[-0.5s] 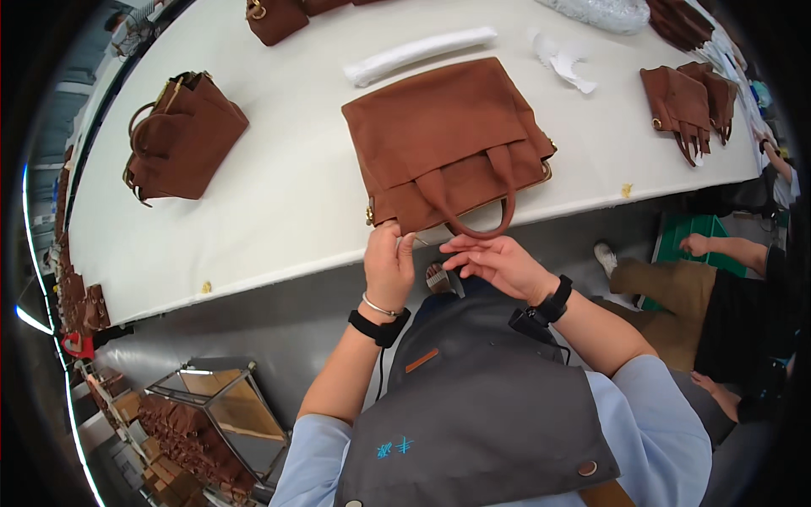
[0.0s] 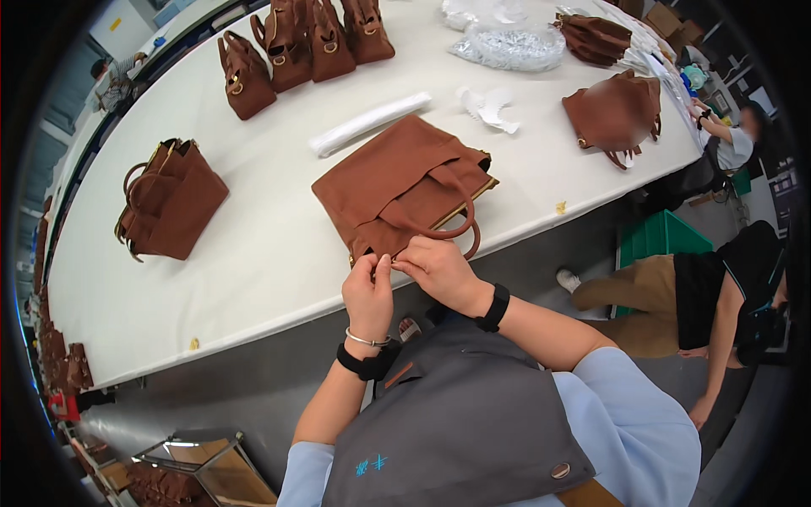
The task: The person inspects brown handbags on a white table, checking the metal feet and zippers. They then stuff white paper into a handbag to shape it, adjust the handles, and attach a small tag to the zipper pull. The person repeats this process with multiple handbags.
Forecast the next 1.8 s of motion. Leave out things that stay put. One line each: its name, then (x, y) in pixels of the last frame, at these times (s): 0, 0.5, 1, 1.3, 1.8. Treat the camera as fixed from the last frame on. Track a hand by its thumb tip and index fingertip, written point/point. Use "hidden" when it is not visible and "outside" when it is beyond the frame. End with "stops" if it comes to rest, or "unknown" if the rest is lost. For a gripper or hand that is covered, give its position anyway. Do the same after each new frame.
brown leather handbag: (403, 190) (390, 198) (391, 201) (397, 201) (408, 217)
left hand: (383, 257)/(381, 266) (336, 258)/(344, 267) (352, 261)/(365, 240) (362, 225)/(387, 206) (367, 230)/(387, 217)
right hand: (399, 269)/(405, 265) (505, 194)/(510, 193) (435, 261)/(423, 241) (432, 244)/(430, 213) (442, 252)/(446, 221)

